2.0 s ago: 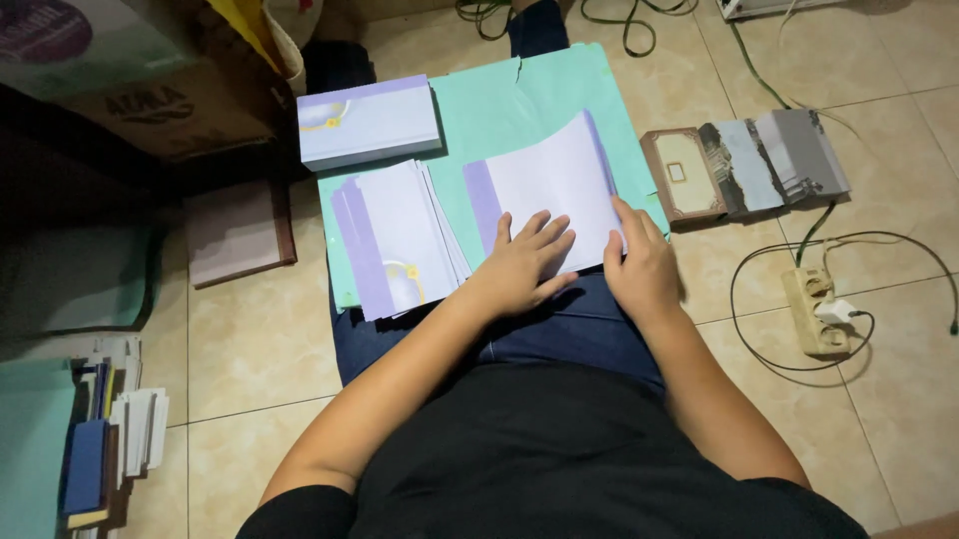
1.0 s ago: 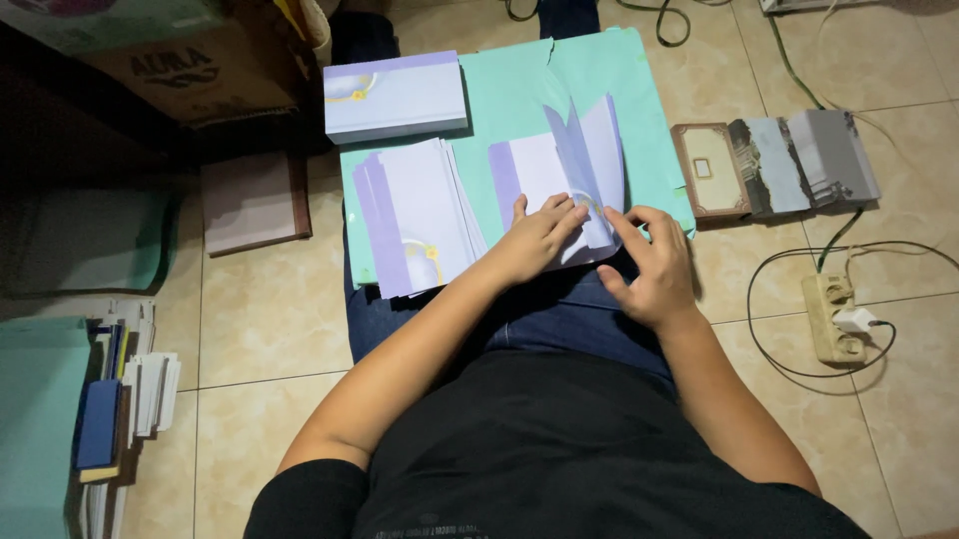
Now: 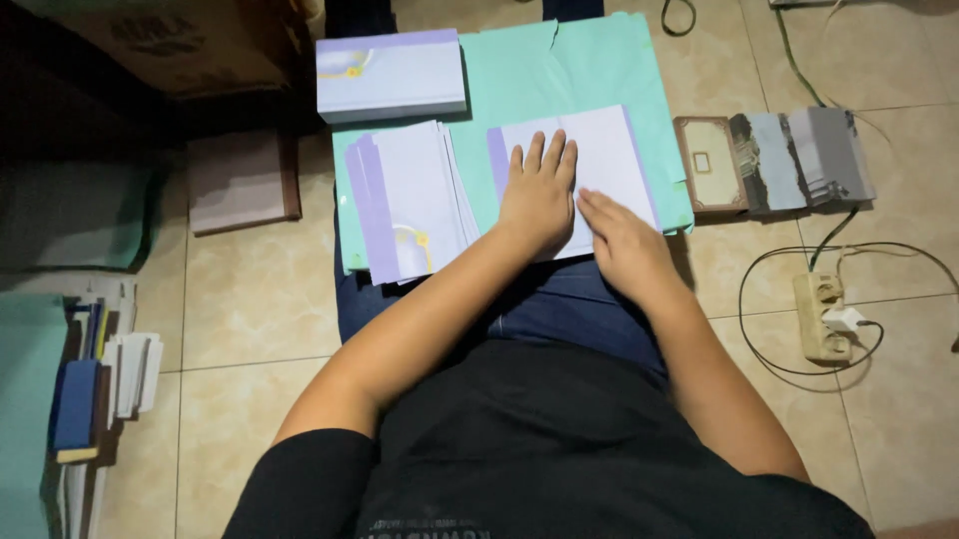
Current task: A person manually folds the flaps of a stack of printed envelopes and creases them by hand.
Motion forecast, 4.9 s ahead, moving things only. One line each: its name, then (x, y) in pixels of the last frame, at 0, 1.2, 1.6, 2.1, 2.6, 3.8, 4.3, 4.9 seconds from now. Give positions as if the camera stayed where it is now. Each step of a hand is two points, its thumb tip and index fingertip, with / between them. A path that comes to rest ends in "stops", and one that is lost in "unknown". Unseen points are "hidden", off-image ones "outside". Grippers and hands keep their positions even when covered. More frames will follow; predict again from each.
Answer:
lavender printed envelope: (536, 189) (538, 189) (542, 184) (538, 184) (532, 202) (402, 206) stops
lavender printed envelope: hidden hidden hidden hidden (585, 150) (567, 186) (559, 191) (540, 188)
left hand: (564, 191)/(571, 144) (567, 168)/(565, 124) (579, 151)/(575, 109) (574, 226)/(571, 178) (552, 268)/(580, 217) (577, 217)/(572, 172) (573, 175)/(569, 170) (550, 175)/(559, 168)
right hand: (599, 230)/(577, 197) (589, 211)/(580, 173) (596, 209)/(590, 168) (579, 146)/(564, 113) (596, 188)/(582, 164) (604, 206)/(661, 162) (604, 210)/(598, 181) (563, 206)/(560, 170)

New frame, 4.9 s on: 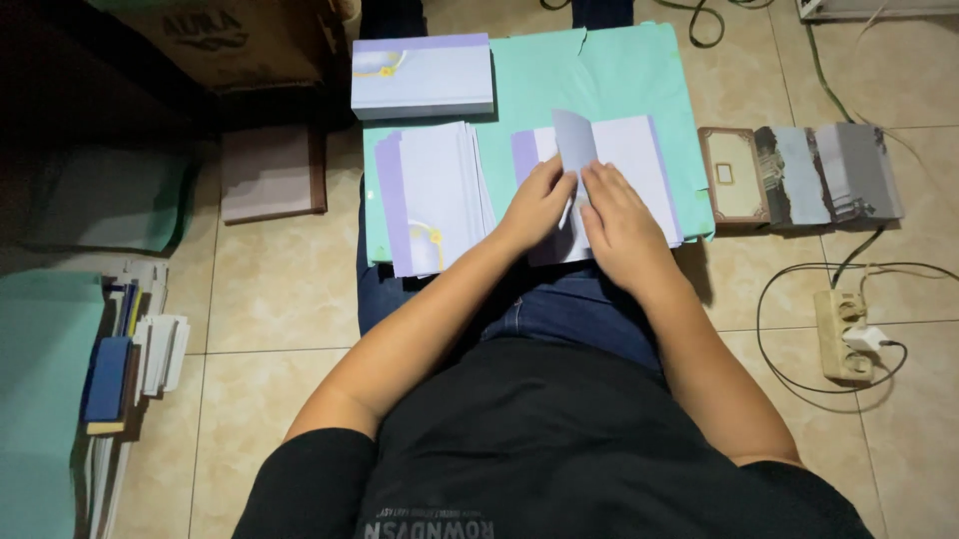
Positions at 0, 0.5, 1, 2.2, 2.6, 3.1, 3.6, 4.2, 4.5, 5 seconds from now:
lavender printed envelope: (563, 189) (558, 192) (560, 190) (558, 191) (557, 186) (555, 194) (558, 191) (503, 196) (434, 191) (431, 193)
left hand: (574, 176)/(582, 171) (576, 174)/(590, 134) (583, 165)/(586, 123) (583, 193)/(580, 146) (592, 192)/(585, 146) (589, 204)/(587, 160) (598, 222)/(597, 172) (498, 248)/(526, 223) (475, 257)/(479, 223) (605, 222)/(610, 178)
right hand: (587, 206)/(585, 171) (608, 231)/(591, 187) (608, 199)/(604, 155) (604, 180)/(601, 139) (606, 181)/(600, 138) (606, 198)/(598, 164) (618, 208)/(607, 171) (646, 219)/(681, 189) (654, 219)/(692, 203) (653, 216)/(675, 186)

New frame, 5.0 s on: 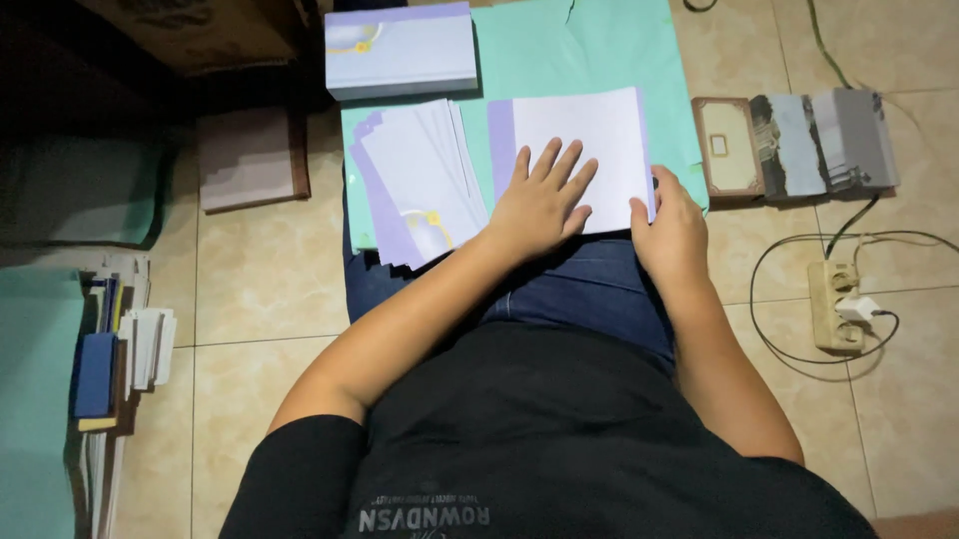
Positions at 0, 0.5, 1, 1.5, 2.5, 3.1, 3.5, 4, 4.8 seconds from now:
lavender printed envelope: (571, 162) (551, 166) (559, 165) (530, 173) (528, 174) (527, 175) (526, 175) (536, 174) (536, 193)
left hand: (586, 210)/(591, 164) (572, 163)/(574, 155) (570, 159)/(573, 156) (562, 155)/(562, 112) (555, 150)/(550, 103) (555, 161)/(548, 116) (556, 154)/(547, 108) (565, 138)/(562, 94) (576, 278)/(582, 201)
right hand: (635, 202)/(657, 170) (590, 217)/(578, 184) (561, 267)/(562, 232) (580, 220)/(563, 174) (568, 150)/(564, 107) (570, 155)/(563, 112) (577, 200)/(572, 157) (588, 210)/(586, 167) (595, 205)/(592, 164)

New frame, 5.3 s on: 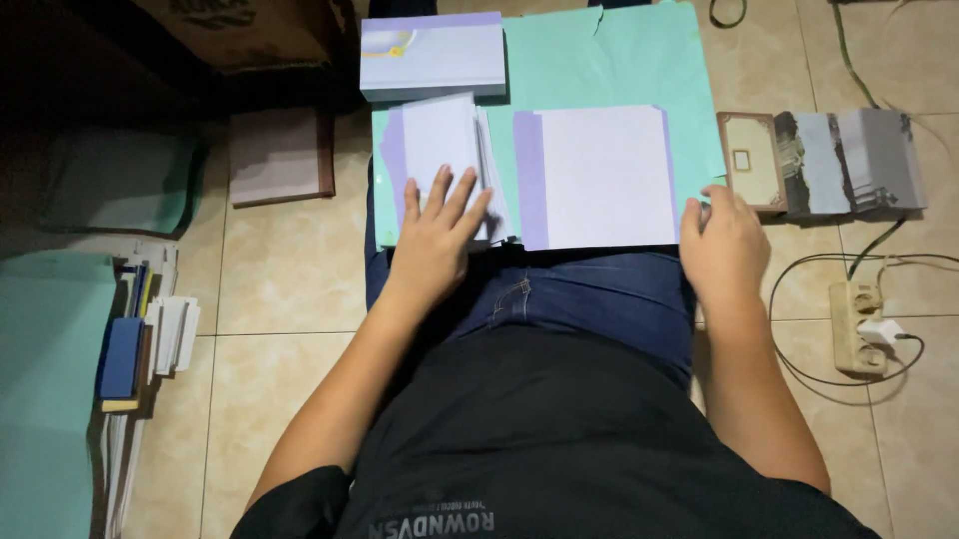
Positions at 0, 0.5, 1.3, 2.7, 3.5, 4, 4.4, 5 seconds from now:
lavender printed envelope: (596, 177) (592, 178) (566, 175) (562, 179) (554, 174) (560, 188) (559, 180) (434, 166)
left hand: (463, 225)/(492, 188) (589, 197)/(592, 160) (550, 147)/(560, 124) (594, 195)/(596, 148) (580, 142)/(571, 97) (590, 186)/(584, 142) (591, 268)/(601, 197) (440, 223)/(484, 193)
right hand: (691, 205)/(704, 197) (670, 218)/(685, 198) (609, 212)/(604, 180) (608, 206)/(610, 162) (601, 219)/(598, 175) (614, 208)/(607, 168) (603, 156)/(599, 116) (606, 154)/(607, 119)

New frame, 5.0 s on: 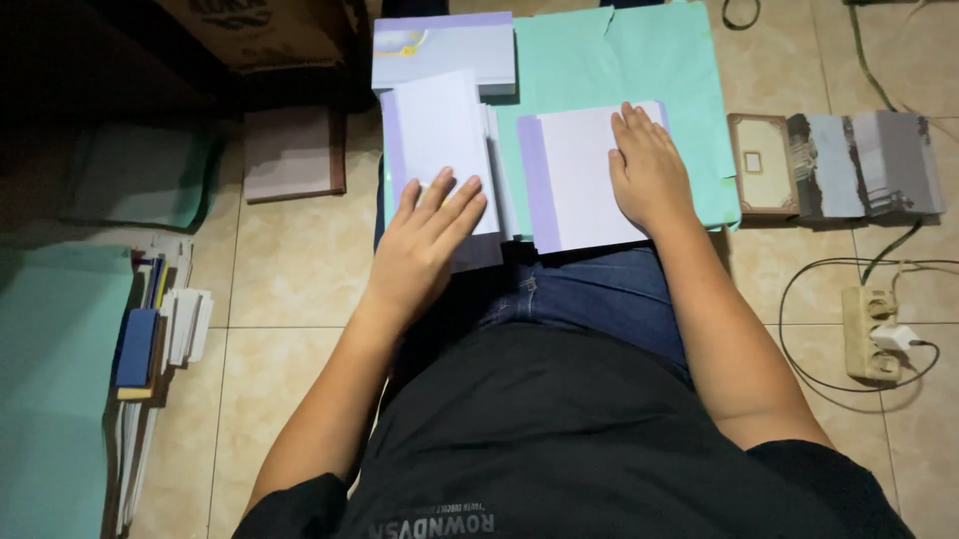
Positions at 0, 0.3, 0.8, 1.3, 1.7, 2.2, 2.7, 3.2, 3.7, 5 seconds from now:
lavender printed envelope: (439, 162) (434, 180) (432, 170) stops
lavender printed envelope: (596, 177) (596, 177) (596, 177) (597, 170) (594, 168) (567, 186) (555, 173) (560, 170) stops
left hand: (445, 219)/(490, 189) (510, 238)/(510, 207) (610, 234)/(618, 173) (619, 220)/(606, 170) (604, 170)/(607, 157) (563, 170)/(539, 109) (578, 155)/(586, 112) (574, 148)/(582, 107) (582, 152)/(584, 113) (591, 151)/(587, 100)
right hand: (614, 152)/(615, 116) (622, 150)/(626, 134) (679, 164)/(690, 155) (660, 203)/(686, 169) (616, 217)/(613, 189) (613, 217)/(608, 192) (607, 183)/(594, 140) (604, 145)/(591, 106) (612, 181)/(602, 142) (608, 154)/(603, 104)

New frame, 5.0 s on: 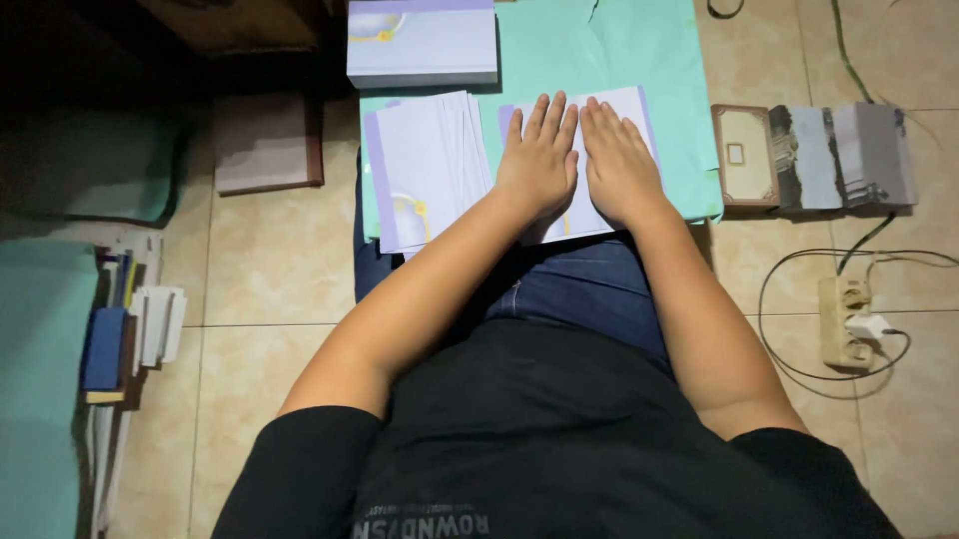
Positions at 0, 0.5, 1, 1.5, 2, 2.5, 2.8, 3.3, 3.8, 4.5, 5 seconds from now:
lavender printed envelope: (547, 171) (547, 180) (550, 176) (467, 168) (426, 184) stops
lavender printed envelope: hidden hidden hidden (591, 175) (591, 175) (589, 171) (566, 170) (544, 179) stops
left hand: (575, 154)/(569, 104) (578, 184)/(576, 141) (596, 257)/(588, 175) (481, 230)/(521, 192) (581, 207)/(578, 161) (599, 202)/(588, 149) (587, 191)/(583, 150) (579, 155)/(583, 116) (574, 148)/(577, 109) (573, 142)/(574, 103) (573, 146)/(571, 102)
right hand: (592, 157)/(585, 108) (594, 174)/(584, 136) (601, 182)/(593, 145) (629, 181)/(627, 152) (650, 205)/(684, 186) (641, 209)/(669, 179) (626, 215)/(596, 171) (596, 216)/(579, 181) (603, 210)/(587, 168) (603, 210)/(584, 170) (601, 201)/(595, 156)

